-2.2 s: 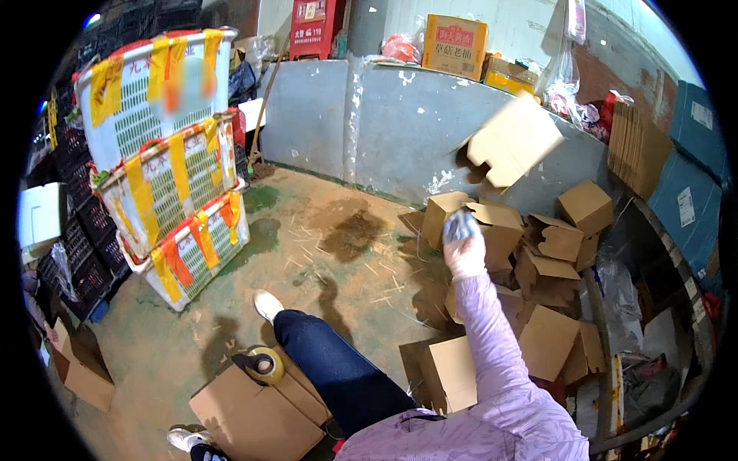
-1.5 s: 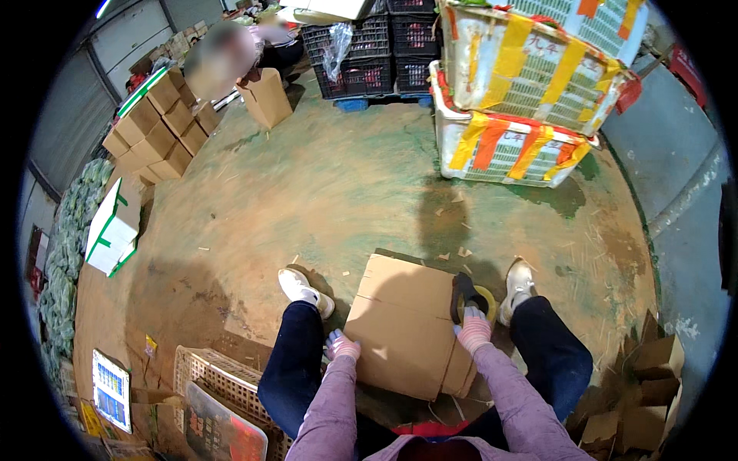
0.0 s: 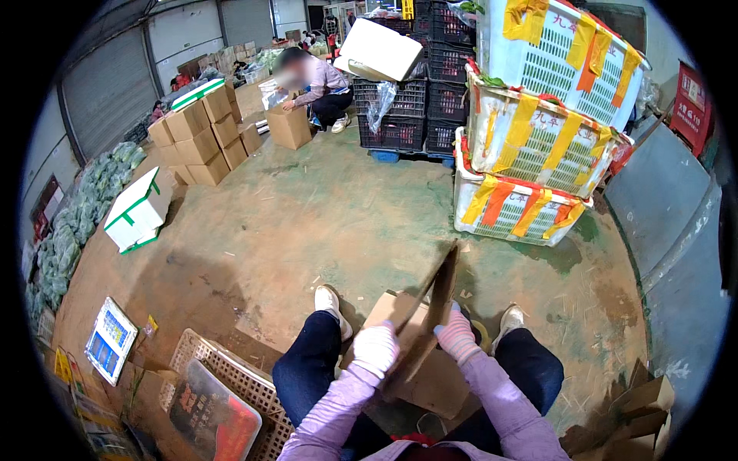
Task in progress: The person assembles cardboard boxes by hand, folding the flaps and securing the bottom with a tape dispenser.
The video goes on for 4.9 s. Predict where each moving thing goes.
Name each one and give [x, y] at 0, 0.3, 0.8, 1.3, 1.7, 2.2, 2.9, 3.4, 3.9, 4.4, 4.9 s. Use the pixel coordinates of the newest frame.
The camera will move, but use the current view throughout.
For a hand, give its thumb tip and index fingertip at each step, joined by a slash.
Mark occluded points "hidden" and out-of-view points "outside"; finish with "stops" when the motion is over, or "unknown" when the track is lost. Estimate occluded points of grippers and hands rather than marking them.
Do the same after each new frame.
brown cardboard box: [420, 323] [415, 348] [419, 350] [425, 344] [432, 341] [416, 359] [410, 354] [414, 350] [411, 343] [399, 347] [404, 347]
left hand: [387, 336]/[383, 331] [361, 320]/[363, 316] [408, 369]/[378, 333] [416, 388]/[413, 359] [415, 379]/[408, 359] [362, 340]/[360, 344] [368, 309]/[360, 314] [405, 388]/[392, 351] [408, 360]/[400, 342] [424, 388]/[425, 367] [383, 342]/[379, 320]
right hand: [434, 329]/[452, 305] [463, 357]/[485, 331] [445, 331]/[467, 309] [452, 324]/[467, 315] [452, 320]/[467, 309] [466, 355]/[478, 335] [461, 370]/[468, 364] [427, 372]/[448, 371] [449, 364]/[460, 341] [428, 337]/[429, 316] [442, 351]/[444, 333]

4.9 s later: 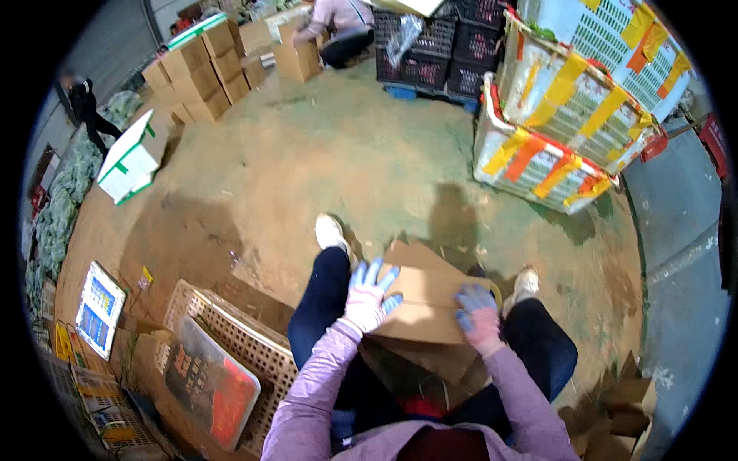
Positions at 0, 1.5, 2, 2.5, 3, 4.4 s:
black tape dispenser with tape roll: [487, 286] [485, 285] [486, 291] [526, 237] [469, 287] [456, 292]
left hand: [403, 297]/[400, 271] [384, 291]/[387, 274] [387, 294]/[372, 267] [398, 289]/[386, 265] [393, 284]/[388, 268] [418, 287]/[428, 290]
right hand: [464, 313]/[468, 292] [476, 306]/[481, 298] [474, 304]/[475, 306] [560, 236]/[547, 233] [500, 274]/[495, 272] [490, 275]/[478, 281]

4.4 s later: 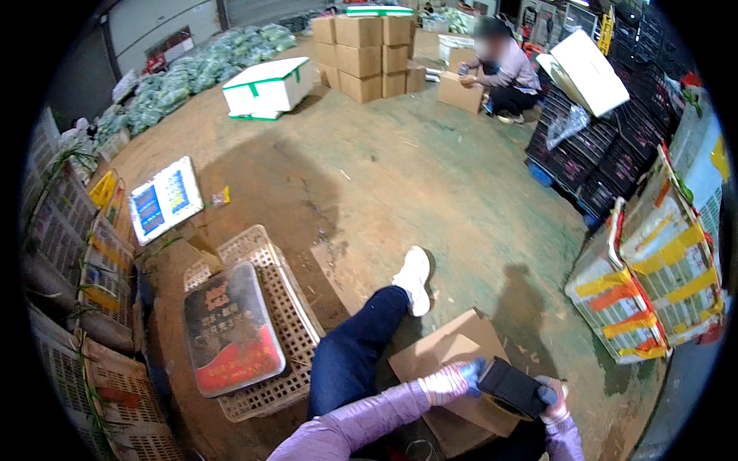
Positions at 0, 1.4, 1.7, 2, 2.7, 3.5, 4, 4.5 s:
left hand: [480, 368]/[485, 374] [426, 362]/[422, 358] [424, 363]/[422, 360] [430, 361]/[422, 357] [439, 342]/[440, 353] [425, 335]/[418, 340] [419, 338]/[417, 343] [412, 334]/[408, 340]
right hand: [542, 389]/[527, 387] [525, 391]/[520, 391] [525, 389]/[521, 388] [527, 383]/[521, 383] [531, 380]/[524, 383] [531, 386]/[528, 383] stops

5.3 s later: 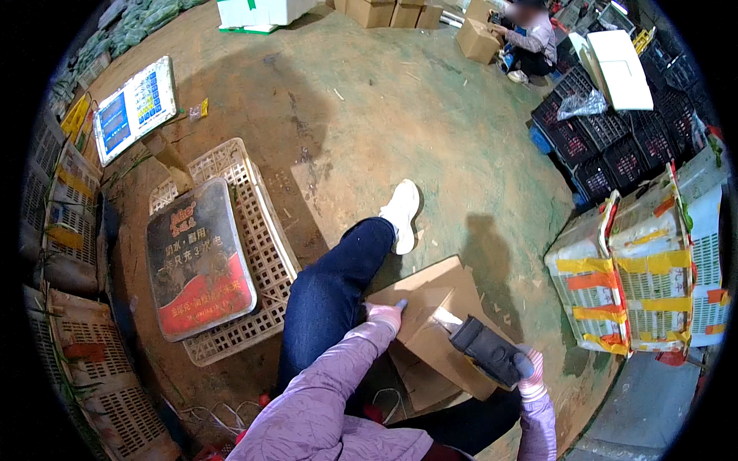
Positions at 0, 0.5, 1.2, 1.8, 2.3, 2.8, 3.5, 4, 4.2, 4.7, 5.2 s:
brown cardboard box: [447, 340] [454, 344] [461, 345] [473, 347] [464, 343] [464, 342] [458, 337] [429, 322] [421, 313] [589, 372] hidden
black tape dispenser with tape roll: [487, 352] [483, 348] [523, 374] [525, 388] [506, 383] [499, 359] [487, 368] stops
left hand: [396, 308]/[393, 302] [431, 361]/[445, 303] [419, 349]/[469, 311] [436, 366]/[484, 333] [427, 365]/[472, 330] [421, 362]/[466, 328] [455, 393]/[483, 373] [437, 355]/[461, 335] [414, 276]/[414, 245] [402, 265]/[407, 258] [430, 292]/[430, 284]
right hand: [514, 355]/[511, 352] [514, 351]/[506, 353] [540, 380]/[537, 379] [538, 394]/[537, 393] [513, 382]/[519, 386] [492, 353]/[487, 363] [478, 341]/[476, 332] [444, 339]/[433, 335] [450, 339]/[441, 335] [587, 413]/[588, 408] outside

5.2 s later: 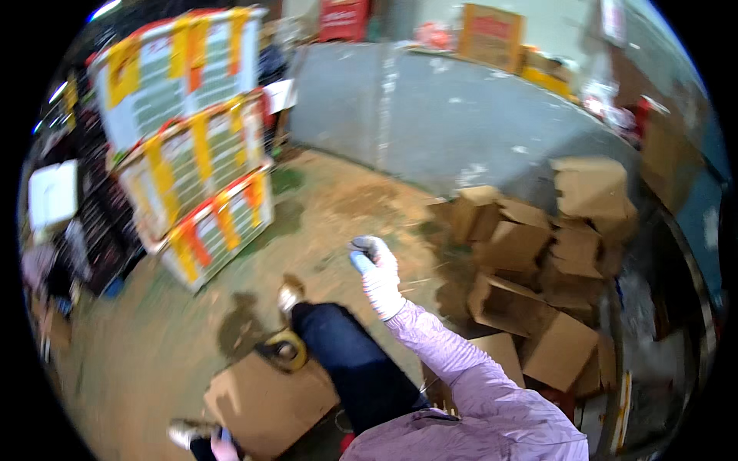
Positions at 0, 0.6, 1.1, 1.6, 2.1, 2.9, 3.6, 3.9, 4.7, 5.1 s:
brown cardboard box: [271, 403] [281, 408] [207, 408] [238, 371] [258, 395] [219, 390] [261, 407] [257, 407] [248, 401] [248, 403]
black tape dispenser with tape roll: [283, 350] [286, 352] [285, 351] [264, 376] stops
left hand: [226, 428]/[223, 425] [274, 456]/outside [190, 456]/[195, 460] [255, 436]/[265, 436] [277, 399]/[249, 400] [204, 430]/[192, 428] [237, 452]/[207, 460] [233, 449]/[232, 455] [264, 429]/[246, 437] [270, 416]/[253, 408]
right hand: [352, 257]/[355, 244] [296, 380]/[296, 358] [298, 375]/[302, 359] [246, 370]/[245, 367] [250, 399]/[259, 388] [245, 390]/[226, 346] [287, 360]/[288, 350] [270, 359]/[274, 352] [259, 391]/[274, 381] [265, 382]/[243, 358]

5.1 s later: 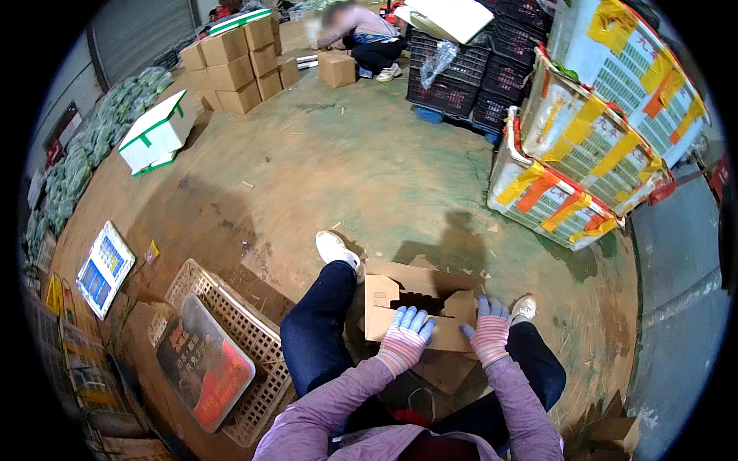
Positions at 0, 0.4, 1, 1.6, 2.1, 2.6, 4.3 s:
brown cardboard box: [422, 307] [418, 315] [419, 314] [427, 317] [431, 317] [431, 320] [416, 316]
black tape dispenser with tape roll: [493, 340] [493, 340] [488, 331] [485, 325] [491, 335] [498, 325] [466, 305]
left hand: [427, 340]/[431, 322] [421, 346]/[423, 318] [382, 293]/[372, 274] [386, 299]/[379, 281] [387, 301]/[380, 285] [390, 303]/[384, 285] [358, 291]/[355, 291]
right hand: [463, 327]/[481, 298] [450, 298]/[449, 281] [466, 303]/[471, 287] [463, 342]/[468, 340] [463, 338]/[468, 340] [501, 310]/[499, 313] [495, 299]/[490, 298]

